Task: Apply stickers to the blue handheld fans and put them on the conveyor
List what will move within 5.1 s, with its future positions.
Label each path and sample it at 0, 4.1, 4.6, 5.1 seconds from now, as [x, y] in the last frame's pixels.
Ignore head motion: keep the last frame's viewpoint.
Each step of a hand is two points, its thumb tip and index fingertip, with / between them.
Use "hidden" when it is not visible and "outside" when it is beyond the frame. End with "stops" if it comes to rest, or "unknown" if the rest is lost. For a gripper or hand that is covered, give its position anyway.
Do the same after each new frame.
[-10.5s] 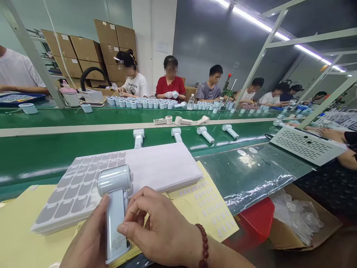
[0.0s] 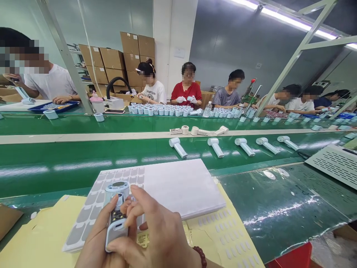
light blue handheld fan: [117, 212] [114, 152] stops
light blue handheld fan: hidden hidden [77, 178] [118, 215]

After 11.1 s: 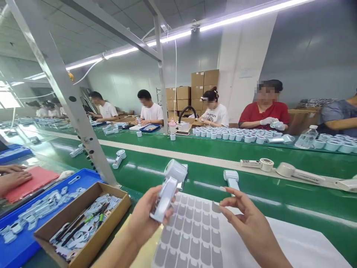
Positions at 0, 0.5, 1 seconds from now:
light blue handheld fan: [169, 189] [197, 263] outside
gray sticker: [216, 208] outside outside
left hand: [165, 184]/[174, 188] [204, 250]/[203, 241] [208, 257]/[206, 253]
right hand: [222, 204]/[222, 191] outside outside

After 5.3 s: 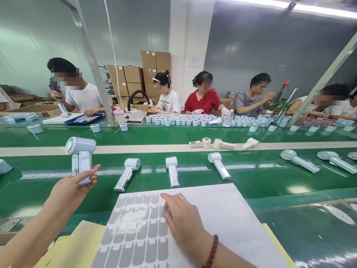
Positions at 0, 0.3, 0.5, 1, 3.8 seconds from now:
light blue handheld fan: [82, 159] [110, 214] [114, 241] outside hidden
gray sticker: [155, 199] [162, 204] [160, 213] outside hidden
left hand: [95, 168]/[93, 164] [112, 233]/[122, 216] [117, 253]/[126, 228] [141, 266]/[140, 255] unknown
right hand: [170, 212]/[160, 196] [166, 206]/[163, 186] [161, 217]/[163, 192] outside outside

